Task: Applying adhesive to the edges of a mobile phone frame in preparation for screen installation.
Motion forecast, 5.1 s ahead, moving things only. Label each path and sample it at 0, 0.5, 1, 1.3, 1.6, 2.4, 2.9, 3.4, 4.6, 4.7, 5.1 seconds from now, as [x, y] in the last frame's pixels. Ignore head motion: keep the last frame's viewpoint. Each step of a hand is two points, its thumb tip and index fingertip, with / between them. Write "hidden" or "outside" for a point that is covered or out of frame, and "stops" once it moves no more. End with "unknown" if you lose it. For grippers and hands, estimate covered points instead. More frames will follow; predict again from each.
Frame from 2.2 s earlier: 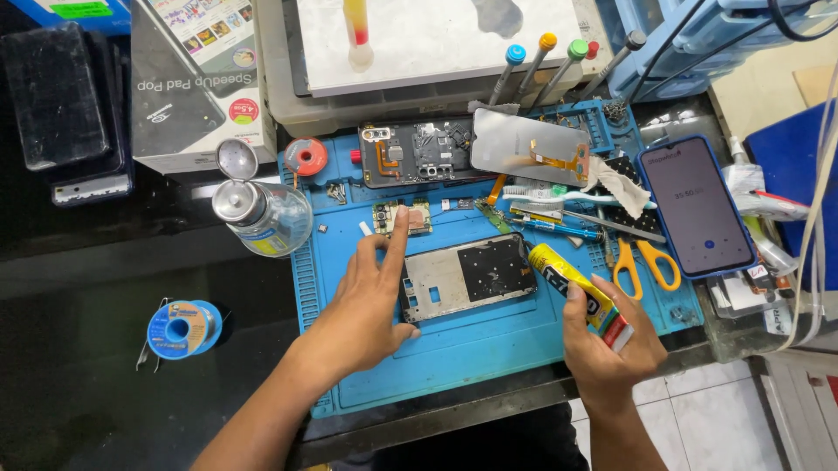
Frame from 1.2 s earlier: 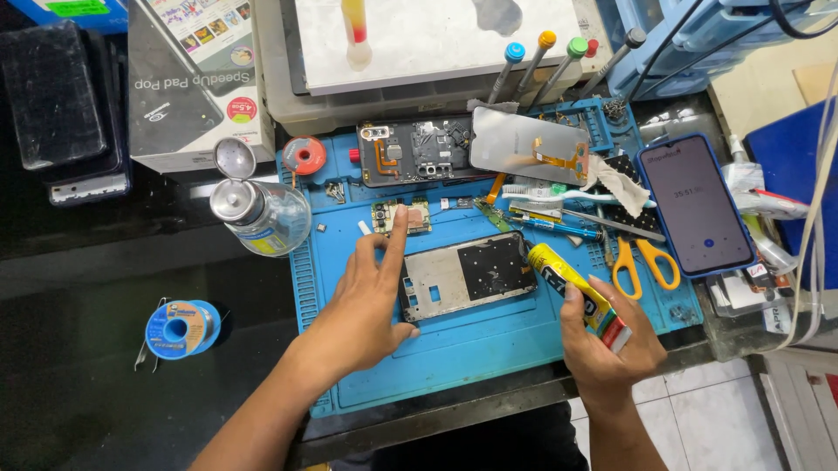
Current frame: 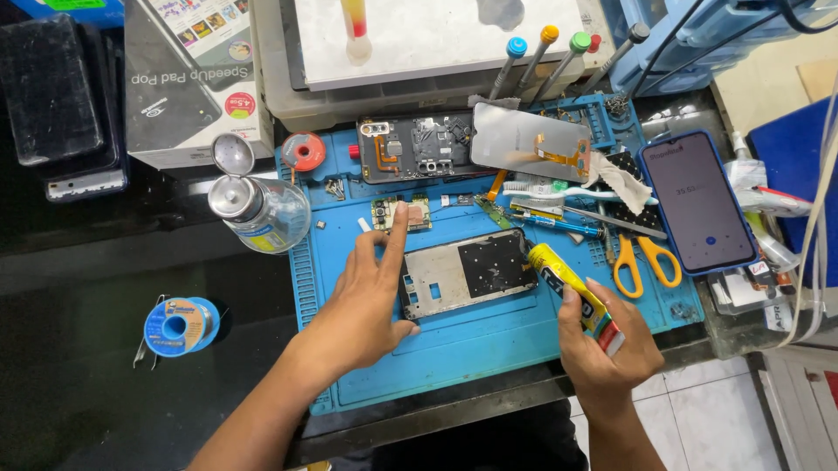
yellow T-7000 glue tube: [576, 296] [573, 294] [574, 297] [575, 301] [572, 303] [597, 301] [589, 301] [585, 298] stops
right hand: [568, 290]/[598, 283] [564, 289]/[595, 280] [565, 295]/[595, 287] [566, 299]/[598, 290] [563, 302]/[593, 294] [592, 297]/[618, 288] [581, 296]/[609, 289] [577, 296]/[607, 287] stops

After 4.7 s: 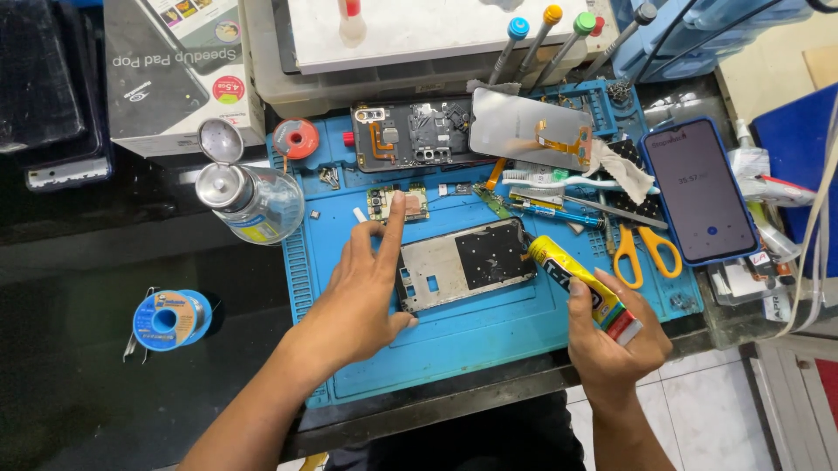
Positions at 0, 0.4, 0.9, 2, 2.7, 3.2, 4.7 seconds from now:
yellow T-7000 glue tube: [583, 288] [584, 286] [582, 292] [578, 288] [578, 292] [621, 273] [598, 282]
right hand: [574, 284]/[604, 274] [576, 283]/[607, 271] [575, 287]/[605, 279] [570, 285]/[602, 276] [572, 288]/[603, 279] [630, 267]/[639, 262] [595, 276]/[613, 266]

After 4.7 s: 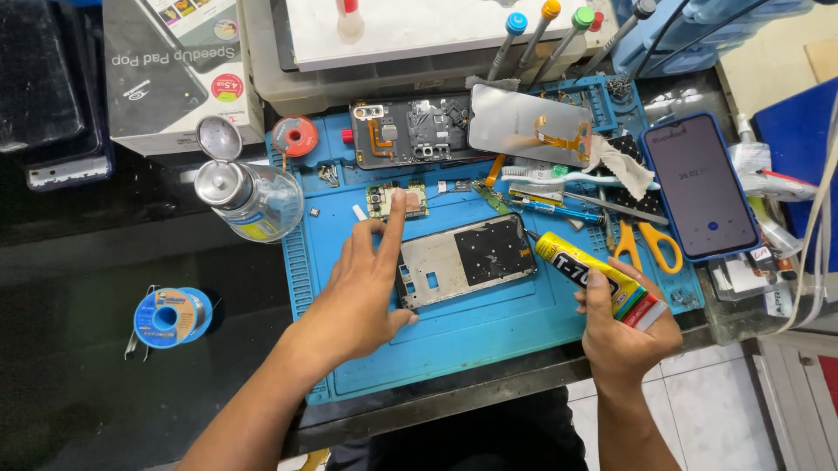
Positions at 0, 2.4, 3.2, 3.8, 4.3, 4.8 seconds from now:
yellow T-7000 glue tube: [597, 277] [771, 324] [649, 254] [633, 256] [649, 171] [596, 109]
left hand: [414, 322]/[400, 194] [343, 195]/[322, 185] [456, 271]/[436, 218] [449, 274]/[438, 238] [486, 209]/[457, 221] [475, 188]/[484, 242]
right hand: [594, 271]/[612, 261] [809, 297]/[793, 286] [676, 268]/[654, 238] [662, 270]/[656, 253] [688, 184]/[671, 163] [630, 114]/[614, 97]

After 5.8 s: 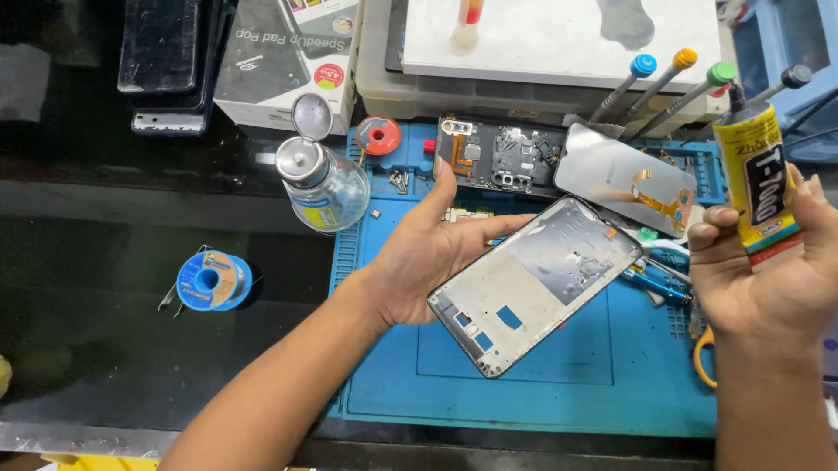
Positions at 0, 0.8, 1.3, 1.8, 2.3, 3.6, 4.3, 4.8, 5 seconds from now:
yellow T-7000 glue tube: [759, 181] [763, 179] [684, 246] [646, 258] [639, 257] [640, 256] [636, 260] [642, 257] [645, 255]
silver and black phone frame: [534, 287] [527, 279] [515, 284] stops
left hand: [443, 158]/[563, 228] [436, 157]/[554, 218] [444, 167]/[547, 226] stops
right hand: [794, 195]/[776, 168] [796, 195]/[756, 169] [664, 241]/[692, 213] [628, 248]/[651, 236] [623, 250]/[647, 234] [625, 247]/[652, 234] [621, 254]/[648, 237] [628, 245]/[650, 233] [629, 247]/[661, 229]

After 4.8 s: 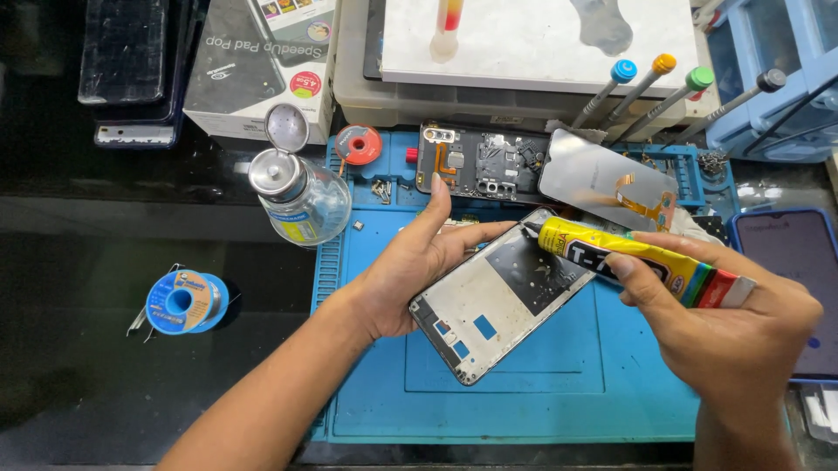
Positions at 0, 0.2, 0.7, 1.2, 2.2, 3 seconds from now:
yellow T-7000 glue tube: [635, 262] [638, 260] [637, 261] [645, 256] [704, 242] [654, 247]
left hand: [441, 176]/[538, 231] [441, 176]/[535, 231] [441, 176]/[537, 232] [440, 177]/[538, 231] [429, 175]/[530, 215] [431, 177]/[533, 219]
right hand: [621, 250]/[643, 237] [622, 251]/[653, 233] [619, 252]/[645, 240] [627, 247]/[660, 230] [683, 237]/[712, 211] [637, 238]/[670, 218]

